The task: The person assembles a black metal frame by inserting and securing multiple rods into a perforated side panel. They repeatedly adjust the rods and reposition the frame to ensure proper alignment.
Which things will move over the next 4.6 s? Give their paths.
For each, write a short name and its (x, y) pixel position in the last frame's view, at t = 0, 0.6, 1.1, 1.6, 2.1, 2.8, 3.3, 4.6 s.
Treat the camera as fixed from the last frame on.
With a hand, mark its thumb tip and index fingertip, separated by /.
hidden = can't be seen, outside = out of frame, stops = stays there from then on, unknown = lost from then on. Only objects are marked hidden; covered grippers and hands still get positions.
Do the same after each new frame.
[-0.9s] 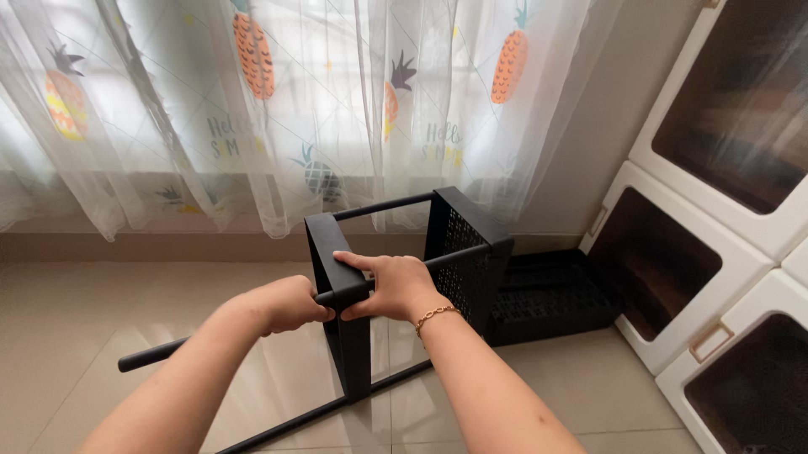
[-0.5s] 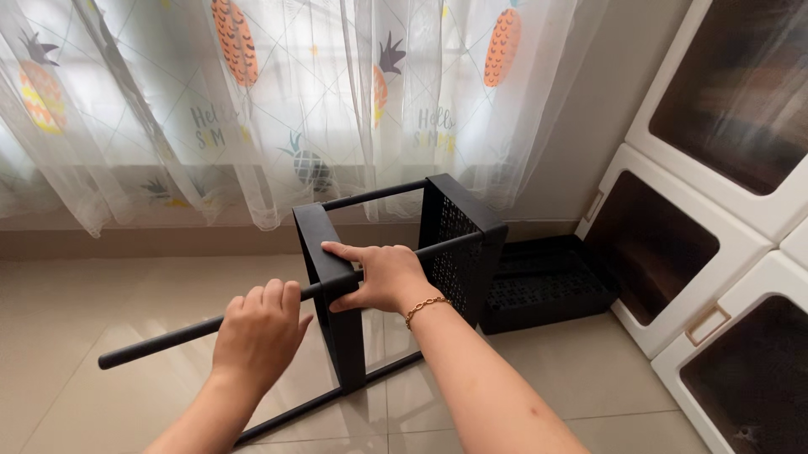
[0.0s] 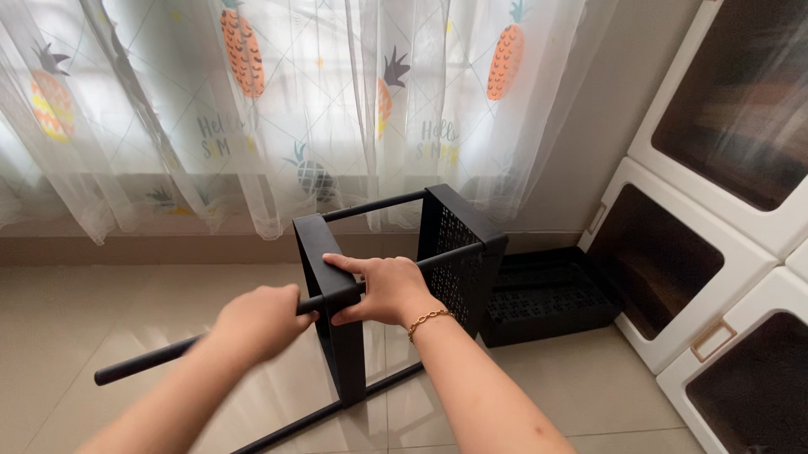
left hand: (313, 319)/(288, 312) (319, 319)/(308, 321) (304, 314)/(281, 320) (308, 337)/(289, 305) (312, 319)/(283, 332) (315, 319)/(304, 320) (309, 316)/(279, 313) (307, 335)/(285, 293)

